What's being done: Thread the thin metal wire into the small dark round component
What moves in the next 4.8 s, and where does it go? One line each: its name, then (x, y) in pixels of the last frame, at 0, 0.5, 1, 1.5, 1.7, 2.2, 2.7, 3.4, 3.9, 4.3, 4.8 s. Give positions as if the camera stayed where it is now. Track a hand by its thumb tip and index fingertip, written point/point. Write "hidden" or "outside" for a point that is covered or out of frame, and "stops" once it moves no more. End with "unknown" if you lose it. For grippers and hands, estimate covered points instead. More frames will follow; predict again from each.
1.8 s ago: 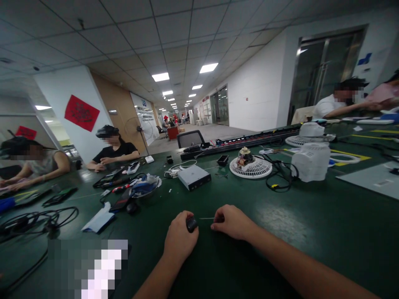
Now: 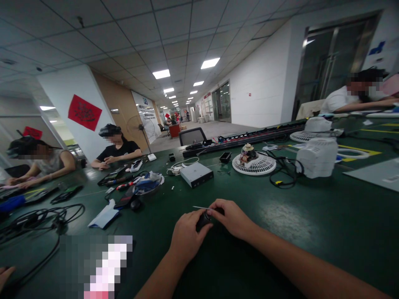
dark cylindrical component: (204, 218) (205, 219) (208, 227) (204, 224) (199, 217) (196, 217) (195, 218) (197, 220) (198, 220) stops
thin metal wire tool: (203, 208) (203, 210) (207, 212) (209, 205) (211, 198) (209, 207) (209, 214) (210, 213) (212, 214) (213, 218) (213, 217)
left hand: (210, 225)/(207, 211) (210, 226)/(208, 213) (212, 233)/(214, 220) (210, 227)/(210, 219) (203, 222)/(203, 211) (200, 220)/(199, 209) (200, 221)/(200, 209) (202, 223)/(202, 210) (203, 224)/(203, 211) stops
right hand: (209, 211)/(207, 214) (209, 215)/(208, 217) (211, 225)/(211, 219) (207, 221)/(208, 214) (215, 205)/(213, 205) (217, 208)/(211, 207) (217, 212)/(211, 212) (217, 215)/(212, 215) (218, 215)/(216, 217) (219, 219)/(215, 222) (219, 219)/(218, 223)

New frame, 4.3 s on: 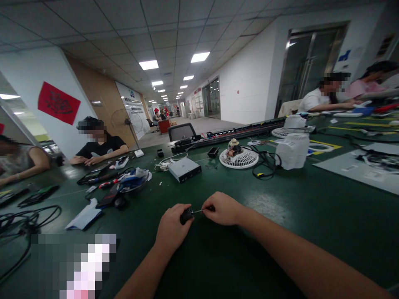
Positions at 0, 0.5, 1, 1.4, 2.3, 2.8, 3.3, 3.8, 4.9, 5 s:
dark cylindrical component: (186, 215) (187, 215) (187, 215) (180, 212) (187, 213) (188, 214) (189, 217) (180, 208) (185, 213) (185, 213)
thin metal wire tool: (199, 211) (199, 210) (201, 207) (202, 191) (201, 185) (201, 188) (198, 192) (195, 200) (199, 207) (198, 206)
small dark round cap: hidden hidden (202, 213) (200, 212) (194, 207) (195, 210) (195, 214) (185, 206) (194, 210) (194, 210)
left hand: (191, 218)/(192, 206) (192, 219)/(193, 207) (191, 218)/(192, 206) (184, 213)/(183, 202) (193, 217)/(193, 203) (194, 219)/(194, 204) (195, 221)/(195, 208) (185, 210)/(183, 203) (189, 216)/(189, 207) (189, 215)/(189, 206)
right hand: (205, 211)/(202, 215) (205, 211)/(204, 215) (205, 208)/(207, 211) (200, 212)/(208, 206) (196, 208)/(208, 201) (197, 210)/(208, 204) (194, 215)/(204, 210) (204, 201)/(196, 199) (204, 207)/(201, 207) (204, 207)/(200, 207)

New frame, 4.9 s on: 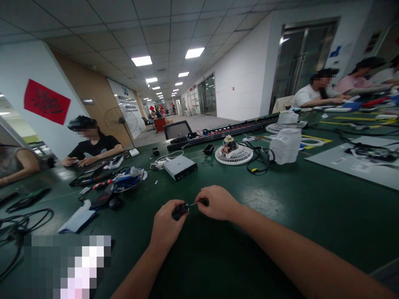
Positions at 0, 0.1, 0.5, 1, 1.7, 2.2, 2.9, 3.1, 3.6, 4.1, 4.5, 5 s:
dark cylindrical component: (180, 210) (180, 210) (177, 208) (179, 211) (184, 214) (184, 214) (183, 216) (185, 217) (180, 209) stops
thin metal wire tool: (195, 203) (194, 203) (199, 185) (200, 187) (197, 192) (196, 189) (193, 190) (196, 191) (194, 195) (193, 201) (194, 204) (194, 205)
small dark round cap: (186, 208) (186, 208) (200, 211) (200, 211) (200, 211) (187, 211) (188, 213) (191, 214) (183, 205) (183, 208) stops
left hand: (185, 213)/(185, 204) (185, 212)/(184, 204) (181, 210)/(180, 202) (184, 213)/(183, 204) (187, 218)/(190, 210) (187, 217)/(189, 206) (189, 217)/(188, 213) (189, 219)/(189, 215) (184, 211)/(181, 204) (184, 212)/(181, 206) stops
right hand: (199, 204)/(196, 204) (199, 204)/(196, 204) (202, 190)/(206, 193) (199, 211)/(207, 203) (200, 207)/(204, 207) (196, 209)/(201, 206) (192, 212)/(202, 207) (191, 216)/(200, 209) (200, 197)/(199, 201) (200, 199)/(195, 198) (200, 201)/(196, 201) (199, 202)/(197, 202)

